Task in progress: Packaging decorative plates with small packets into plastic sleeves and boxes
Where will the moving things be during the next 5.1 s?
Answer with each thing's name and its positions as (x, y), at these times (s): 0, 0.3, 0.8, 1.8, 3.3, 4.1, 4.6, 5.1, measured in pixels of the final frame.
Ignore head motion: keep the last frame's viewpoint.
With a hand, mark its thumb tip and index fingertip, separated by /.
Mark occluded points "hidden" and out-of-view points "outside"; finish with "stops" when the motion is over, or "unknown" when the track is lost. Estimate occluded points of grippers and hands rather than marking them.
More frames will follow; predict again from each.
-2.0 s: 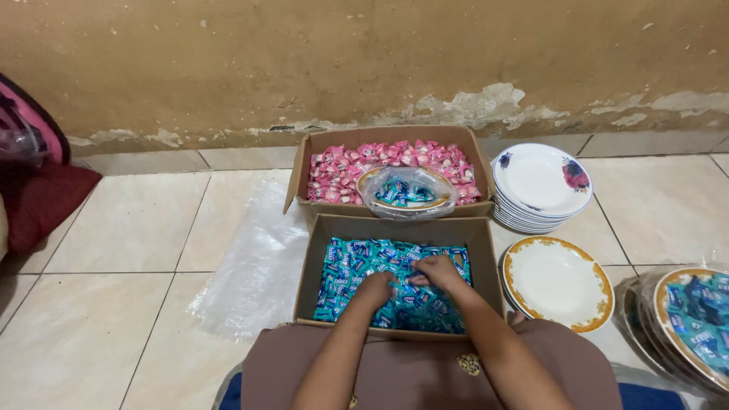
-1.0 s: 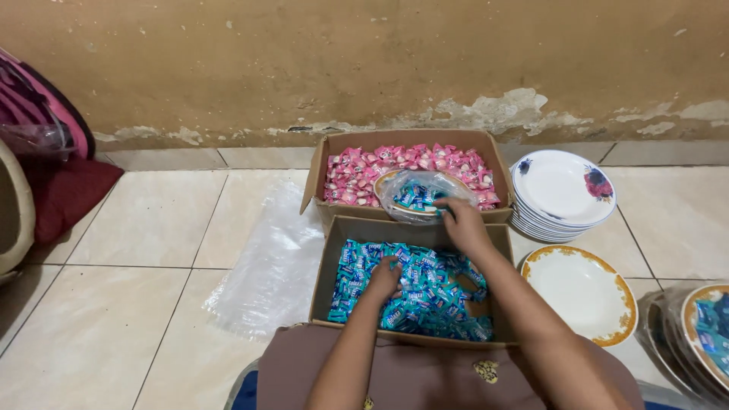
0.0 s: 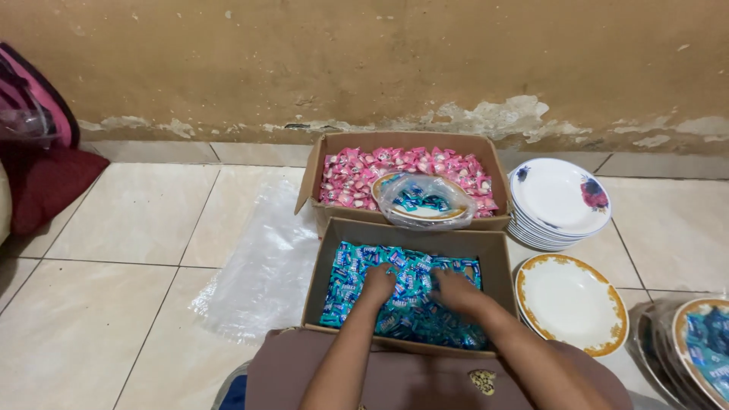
blue candy packet: hidden hidden (397, 269) (412, 261) hidden hidden hidden hidden
blue candy packet: hidden hidden hidden hidden hidden (389, 267) (395, 263) (414, 213)
left hand: (392, 275)/(397, 271) (392, 280)/(396, 272) (401, 273)/(403, 264) (414, 266)/(416, 257) (395, 274)/(399, 267) (393, 269)/(394, 260) (399, 265)/(400, 255) (416, 217)/(413, 197)
right hand: (431, 294)/(432, 271) (433, 334)/(423, 329) (436, 279)/(435, 274) (437, 282)/(437, 270) (442, 201)/(443, 196) (428, 290)/(426, 282) (431, 284)/(426, 281) (430, 283)/(426, 280)

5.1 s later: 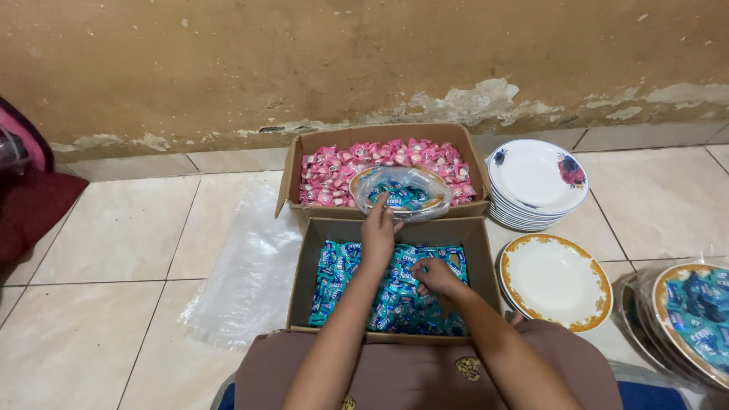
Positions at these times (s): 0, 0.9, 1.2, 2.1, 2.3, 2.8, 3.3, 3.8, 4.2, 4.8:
blue candy packet: hidden hidden hidden hidden hidden (383, 259) (387, 189) hidden hidden hidden
blue candy packet: hidden hidden hidden hidden hidden hidden hidden hidden (417, 262) (408, 211)
left hand: (389, 210)/(386, 190) (383, 273)/(385, 267) (383, 272)/(388, 269) (379, 277)/(383, 268) (375, 271)/(379, 259) (380, 264)/(385, 250) (392, 202)/(401, 192) (385, 309)/(380, 293) (386, 284)/(387, 270) (383, 271)/(385, 265)
right hand: (413, 274)/(410, 271) (415, 271)/(412, 264) (412, 251)/(408, 245) (413, 319)/(403, 307) (408, 295)/(406, 281) (417, 271)/(406, 255) (414, 269)/(406, 259) (415, 269)/(408, 261) (417, 265)/(412, 257) (419, 207)/(419, 201)

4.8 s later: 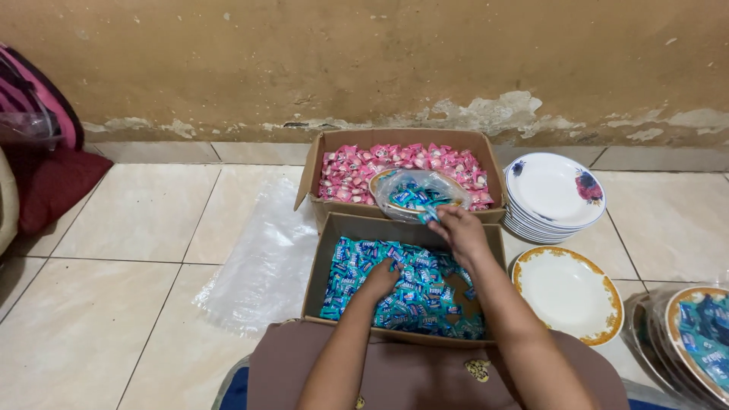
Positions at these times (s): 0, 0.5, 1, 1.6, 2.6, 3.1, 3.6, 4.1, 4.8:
blue candy packet: hidden hidden (389, 257) (412, 246) hidden hidden hidden hidden hidden
left hand: (398, 272)/(399, 267) (393, 271)/(394, 262) (388, 263)/(387, 251) (418, 254)/(411, 240) (402, 306)/(404, 303) (388, 258)/(388, 256) (394, 258)/(378, 251) stops
right hand: (439, 211)/(439, 205) (438, 297)/(441, 279) (422, 284)/(419, 275) (421, 280)/(419, 274) (421, 279)/(419, 271) (422, 270)/(420, 264) (420, 247)/(418, 242) (429, 246)/(424, 245) (423, 275)/(423, 267)

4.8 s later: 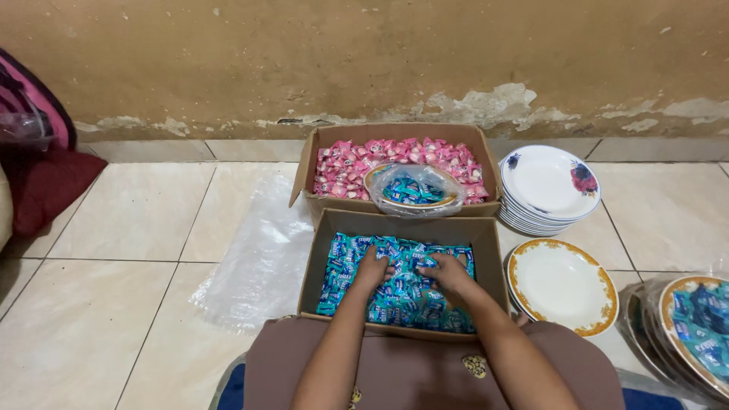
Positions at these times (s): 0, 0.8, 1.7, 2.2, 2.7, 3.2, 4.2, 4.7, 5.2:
blue candy packet: hidden hidden hidden (425, 263) (425, 227) hidden hidden hidden hidden
blue candy packet: hidden hidden hidden hidden hidden hidden (390, 260) (400, 201) hidden
left hand: (388, 257)/(377, 248) (402, 255)/(399, 240) (396, 305)/(400, 285) (391, 269)/(394, 264) (388, 266)/(392, 258) (390, 266)/(390, 257) (393, 266)/(395, 256) (406, 204)/(393, 182) (398, 302)/(399, 294)
right hand: (421, 270)/(420, 262) (414, 264)/(416, 262) (417, 266)/(417, 259) (418, 265)/(419, 258) (426, 227)/(428, 215) (441, 250)/(436, 244) (422, 286)/(414, 279) (421, 281)/(414, 275) (420, 281)/(418, 272)

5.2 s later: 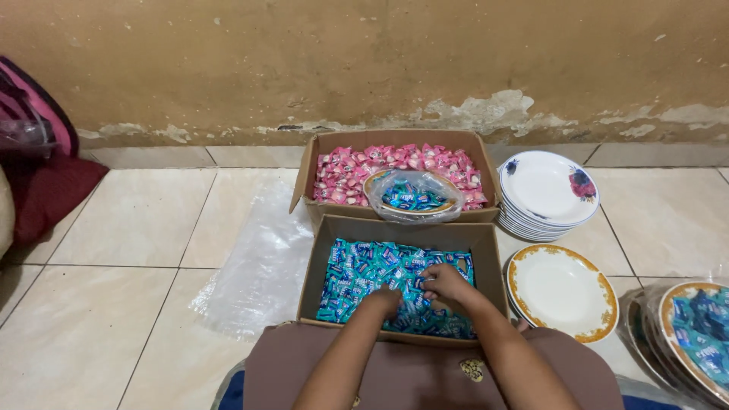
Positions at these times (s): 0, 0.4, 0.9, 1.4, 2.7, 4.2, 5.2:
blue candy packet: hidden hidden (429, 255) (439, 202) hidden hidden hidden
left hand: (399, 308)/(400, 299) (399, 284)/(390, 287) (395, 269)/(391, 274) (395, 269)/(393, 272) (418, 240)/(419, 241) (396, 309)/(397, 313) (405, 310)/(407, 313)
right hand: (421, 286)/(420, 278) (425, 277)/(423, 269) (432, 259)/(429, 251) (441, 213)/(436, 195) (423, 284)/(418, 279) (421, 285)/(417, 276) (434, 243)/(426, 244)

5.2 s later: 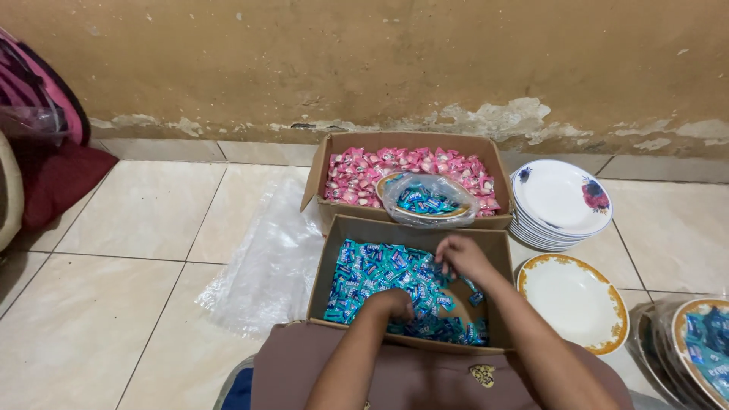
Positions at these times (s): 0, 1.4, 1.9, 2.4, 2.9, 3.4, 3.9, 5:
clear plastic sleeve: (427, 204) (427, 204) (427, 204) (427, 204) (427, 204) (429, 200) (425, 210) (429, 231)
left hand: (410, 317)/(411, 319) (423, 214)/(408, 202) (396, 293)/(391, 278) (402, 302)/(402, 295) (413, 272)/(407, 270) (407, 209)/(399, 192) (390, 224)/(387, 213) (376, 277)/(370, 280)
right hand: (443, 251)/(435, 252) (428, 306)/(417, 302) (428, 305)/(419, 304) (429, 296)/(422, 293) (437, 271)/(431, 265) (474, 205)/(476, 186) (468, 228)/(464, 218) (495, 256)/(490, 254)

